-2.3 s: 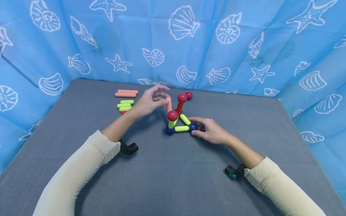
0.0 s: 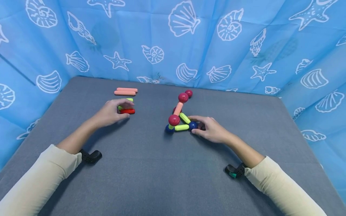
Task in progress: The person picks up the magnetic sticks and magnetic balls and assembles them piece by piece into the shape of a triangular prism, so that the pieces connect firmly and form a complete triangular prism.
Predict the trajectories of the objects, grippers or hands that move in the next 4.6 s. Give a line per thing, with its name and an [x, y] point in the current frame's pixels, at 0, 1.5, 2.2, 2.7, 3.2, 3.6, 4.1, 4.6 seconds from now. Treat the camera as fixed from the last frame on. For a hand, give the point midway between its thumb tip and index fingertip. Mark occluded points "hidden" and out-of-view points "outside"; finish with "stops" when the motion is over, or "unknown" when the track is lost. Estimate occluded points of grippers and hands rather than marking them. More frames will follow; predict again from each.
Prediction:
short red magnetic stick: [128, 111] [177, 108] [178, 109] [180, 107] [179, 107] [179, 104] [177, 100] [177, 99]
left hand: [135, 111] [181, 99] [182, 99] [182, 99] [183, 112] [174, 108] [169, 105] [168, 110]
right hand: [194, 125] [193, 125] [193, 125] [193, 125] [193, 125] [190, 131] [190, 124] [189, 113]

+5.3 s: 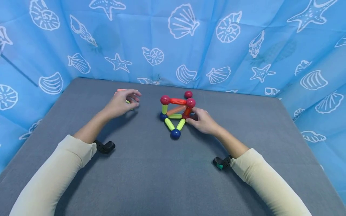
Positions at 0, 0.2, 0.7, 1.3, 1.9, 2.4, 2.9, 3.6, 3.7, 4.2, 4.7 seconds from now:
short lime magnetic stick: [126, 108] [126, 108] [133, 113] [172, 126] [177, 127] stops
left hand: [143, 101] [133, 106] [140, 111] [178, 126] [182, 129] [183, 130] [165, 117] [167, 116] stops
right hand: [189, 116] [189, 116] [189, 117] [188, 116] [188, 116] [188, 117] [188, 117] [196, 95] [196, 94] [193, 92] [199, 91]

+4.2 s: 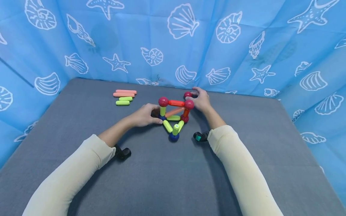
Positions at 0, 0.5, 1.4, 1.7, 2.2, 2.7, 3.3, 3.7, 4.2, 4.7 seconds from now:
red magnetic ball: [188, 95] [194, 95] [180, 119] [177, 123] stops
left hand: [167, 117] [167, 117] [167, 117] [167, 117] [167, 117] [167, 117] [153, 103] [120, 85] [119, 92] [119, 82]
right hand: [193, 93] [198, 92] [184, 118] [181, 122] [195, 102] [191, 116] [189, 117] stops

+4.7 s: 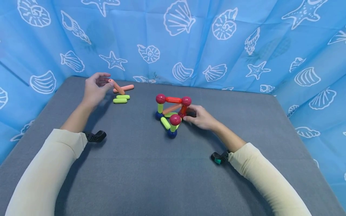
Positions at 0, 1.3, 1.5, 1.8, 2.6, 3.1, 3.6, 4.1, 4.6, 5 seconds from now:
long salmon magnetic stick: [117, 87] [164, 119] stops
short lime magnetic stick: [120, 101] [120, 101] [120, 101] [120, 101] [120, 101] [120, 101] [120, 101] [122, 101] [140, 104] [156, 110]
left hand: [116, 79] [160, 104] [161, 103] [164, 102] [166, 103] [151, 102] [123, 97] [123, 99] [139, 96] [154, 101]

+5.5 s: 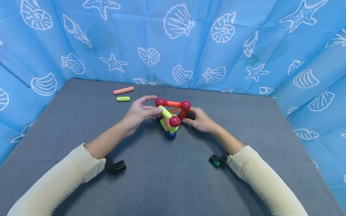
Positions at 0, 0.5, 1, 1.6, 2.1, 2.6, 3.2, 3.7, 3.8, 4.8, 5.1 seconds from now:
short red magnetic stick: [173, 104] [173, 104] [174, 104] [181, 105] stops
short lime magnetic stick: [172, 130] [172, 130] [168, 129] [162, 122] stops
red magnetic ball: [175, 121] [175, 121] [171, 122] [164, 114] [164, 114] [164, 114] [164, 114] [164, 114] [164, 114] [161, 112] [159, 111]
long salmon magnetic stick: [167, 123] [167, 123] [163, 117] hidden hidden hidden hidden hidden hidden [170, 110] [168, 110]
short lime magnetic stick: [165, 112] [168, 112] [166, 111] [170, 105] [170, 104] stops
long salmon magnetic stick: [124, 91] [124, 91] [124, 91] [124, 91] [124, 91] [125, 90] [120, 88] [127, 94] [136, 106] [161, 126] [161, 127]
left hand: [163, 103] [164, 104] [169, 120] [169, 119] [147, 105] [116, 86] [114, 84] [122, 86] [130, 97] [157, 117] [156, 120]
right hand: [185, 116] [184, 116] [185, 119] [187, 127] [187, 127] [187, 127] [187, 127] [187, 127] [187, 127] [184, 127] [183, 127]

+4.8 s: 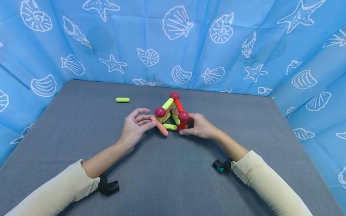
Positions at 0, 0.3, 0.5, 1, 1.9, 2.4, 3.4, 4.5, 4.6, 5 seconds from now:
long salmon magnetic stick: [160, 126] [161, 127] [163, 128] [168, 125] [170, 121] stops
short lime magnetic stick: [123, 100] [123, 100] [123, 100] [123, 100] [123, 100] [123, 100] [124, 99] [170, 111] stops
left hand: [156, 118] [156, 120] [158, 122] [162, 123] [163, 115] [162, 113] [125, 96] [171, 108] [172, 109] [173, 114]

